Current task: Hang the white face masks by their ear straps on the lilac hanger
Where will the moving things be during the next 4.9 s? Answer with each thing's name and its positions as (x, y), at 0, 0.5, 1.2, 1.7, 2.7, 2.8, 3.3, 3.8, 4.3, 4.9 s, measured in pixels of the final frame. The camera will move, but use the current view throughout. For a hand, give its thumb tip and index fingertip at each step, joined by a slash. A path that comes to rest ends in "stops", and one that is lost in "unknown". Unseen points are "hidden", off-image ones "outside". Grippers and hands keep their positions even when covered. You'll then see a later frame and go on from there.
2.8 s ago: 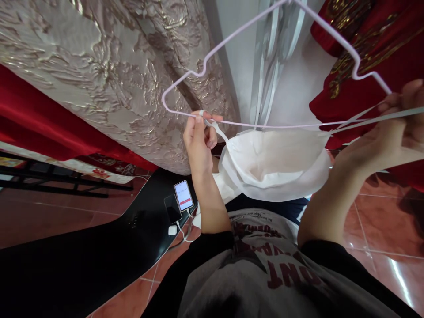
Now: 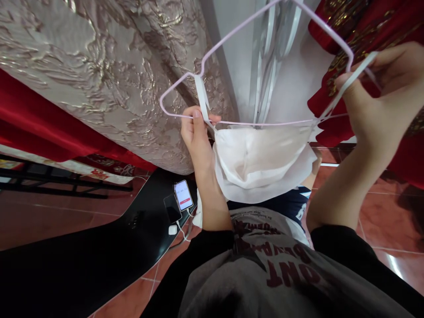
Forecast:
lilac clothes hanger: (273, 69) (268, 68) (278, 66) (263, 66) (268, 65) (268, 65) (264, 66) (279, 67) (279, 67) (271, 64)
white face mask with straps: (263, 161) (253, 162) (245, 158) (256, 162) (277, 160) (272, 161) (252, 164) (242, 161) (252, 162) (252, 162)
left hand: (194, 104)/(205, 115) (207, 111)/(215, 119) (143, 96)/(158, 89) (206, 108)/(216, 115) (203, 104)/(211, 116) (205, 105)/(211, 116) (209, 113)/(212, 117) (182, 109)/(172, 99) (199, 68)/(205, 83) (202, 103)/(210, 115)
right hand: (336, 80)/(348, 73) (262, 129)/(258, 119) (266, 130)/(258, 122) (305, 118)/(313, 98) (409, 91)/outside (403, 101)/outside (268, 123)/(266, 120) (280, 125)/(277, 122) (274, 128)/(273, 127) (302, 122)/(310, 104)

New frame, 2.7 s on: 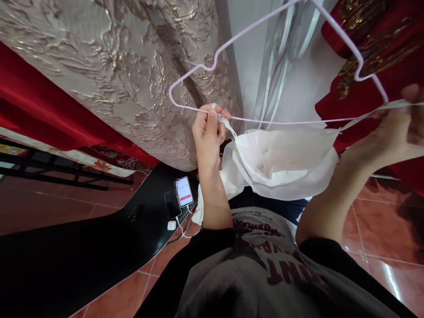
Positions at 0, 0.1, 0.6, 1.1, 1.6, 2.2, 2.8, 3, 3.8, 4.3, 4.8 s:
lilac clothes hanger: (282, 65) (281, 65) (277, 66) (292, 68) (293, 68) (285, 65) (287, 67) (289, 66) (286, 67) (274, 66) (270, 65)
white face mask with straps: (284, 161) (278, 162) (258, 164) (248, 161) (258, 162) (257, 162) (267, 160) (263, 164) (259, 162) (244, 160) (258, 162)
left hand: (213, 101)/(219, 114) (214, 102)/(220, 114) (219, 111)/(221, 114) (193, 105)/(183, 94) (213, 64)/(217, 80) (211, 100)/(219, 113) (207, 101)/(215, 118) (211, 101)/(219, 119) (228, 104)/(233, 99) (201, 109)/(205, 107) (205, 104)/(215, 116)
right hand: (423, 99)/outside (416, 108)/outside (276, 124)/(274, 121) (288, 126)/(285, 123) (282, 129)/(281, 128) (311, 125)/(321, 107) (338, 94)/(349, 82) (343, 85)/(362, 65) (271, 129)/(268, 122) (263, 134)/(259, 120) (319, 118)/(323, 105)

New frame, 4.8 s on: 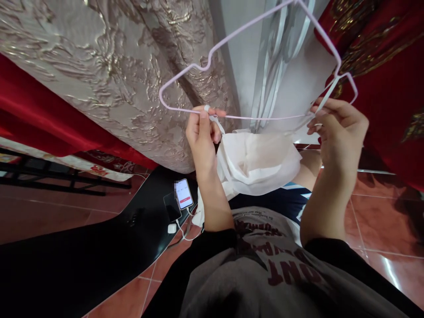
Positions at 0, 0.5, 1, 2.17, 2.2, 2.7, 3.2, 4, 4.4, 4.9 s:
lilac clothes hanger: (266, 65) (268, 65) (280, 68) (280, 66) (281, 66) (280, 64) (282, 68) (282, 66) (283, 68) (270, 66)
white face mask with straps: (257, 162) (265, 157) (262, 166) (252, 163) (252, 163) (258, 162) (273, 160) (254, 161) (264, 164) (247, 157)
left hand: (203, 105)/(213, 117) (204, 106)/(213, 117) (210, 108)/(217, 119) (201, 71)/(213, 76) (199, 73)/(209, 75) (218, 104)/(220, 109) (214, 105)/(217, 112) (227, 117)/(223, 117) (208, 95)/(220, 98) (196, 101)/(203, 104)
right hand: (316, 116)/(319, 104) (390, 72)/(418, 41) (324, 116)/(323, 107) (271, 135)/(276, 126) (271, 135)/(276, 126) (284, 132)/(299, 111) (334, 103)/(356, 82) (270, 130)/(269, 122) (278, 129)/(275, 124) (268, 132)/(265, 121)

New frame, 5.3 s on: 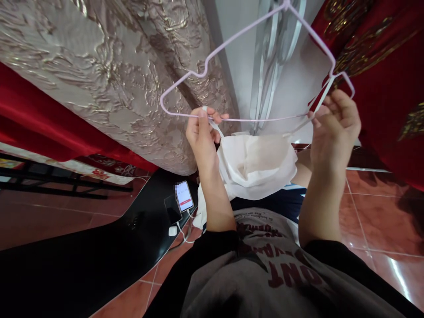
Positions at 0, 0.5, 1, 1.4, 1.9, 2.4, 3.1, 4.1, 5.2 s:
lilac clothes hanger: (265, 69) (268, 70) (275, 69) (270, 68) (271, 69) (275, 70) (276, 69) (277, 69) (268, 71)
white face mask with straps: (256, 165) (265, 156) (263, 167) (245, 163) (245, 164) (250, 163) (277, 159) (261, 162) (245, 160)
left hand: (201, 105)/(211, 114) (199, 103)/(210, 115) (203, 100)/(213, 114) (171, 118)/(175, 113) (192, 82)/(194, 75) (190, 98)/(193, 101) (206, 115)/(216, 121) (211, 114)/(220, 122) (197, 110)/(205, 112)
right hand: (314, 117)/(330, 96) (382, 62)/(389, 31) (302, 124)/(304, 99) (271, 131)/(275, 110) (270, 134)/(274, 118) (269, 133)/(273, 116) (367, 94)/(381, 76) (327, 103)/(312, 97) (263, 135)/(257, 122)

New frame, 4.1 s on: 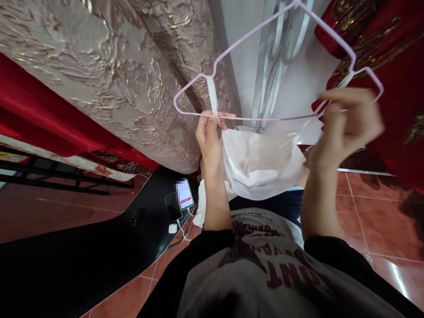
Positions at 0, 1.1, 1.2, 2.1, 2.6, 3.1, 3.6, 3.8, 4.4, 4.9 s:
lilac clothes hanger: (281, 69) (271, 71) (272, 70) (275, 69) (282, 70) (280, 67) (285, 70) (287, 69) (281, 69) (287, 69)
white face mask with straps: (262, 163) (246, 161) (251, 162) (258, 164) (280, 164) (246, 161) (248, 163) (253, 167) (266, 162) (261, 162)
left hand: (214, 113)/(222, 121) (200, 109)/(208, 111) (206, 108)/(215, 115) (209, 106)/(216, 115) (213, 108)/(218, 116) (192, 121)/(196, 117) (211, 87)/(209, 81) (217, 75)/(209, 88) (198, 105)/(211, 114) (197, 103)/(209, 116)
right hand: (330, 104)/(316, 98) (265, 135)/(259, 123) (268, 135)/(263, 122) (325, 98)/(327, 92) outside/(417, 93) (272, 125)/(270, 123) (269, 131)/(273, 126) (268, 133)/(272, 127) (354, 114)/(377, 94) (334, 89)/(349, 84)

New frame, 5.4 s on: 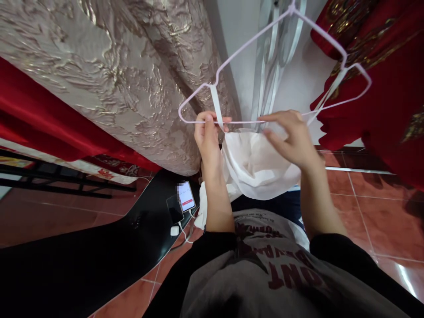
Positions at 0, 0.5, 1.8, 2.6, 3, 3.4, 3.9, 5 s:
lilac clothes hanger: (278, 72) (283, 72) (280, 71) (289, 73) (287, 72) (290, 74) (287, 72) (286, 74)
white face mask with straps: (261, 163) (254, 163) (268, 158) (241, 162) (252, 166) (256, 167) (278, 164) (253, 166)
left hand: (209, 112)/(217, 120) (189, 93)/(213, 90) (211, 111)/(214, 117) (177, 127)/(176, 124) (214, 99)/(209, 92) (195, 96)/(204, 110) (189, 105)/(202, 120) (222, 127)/(231, 132)
right hand: (263, 131)/(263, 117) (264, 133)/(258, 123) (390, 71)/outside (276, 127)/(270, 126) (271, 130)/(267, 126) (273, 130)/(267, 126) (379, 115)/(407, 95) (262, 132)/(257, 122)

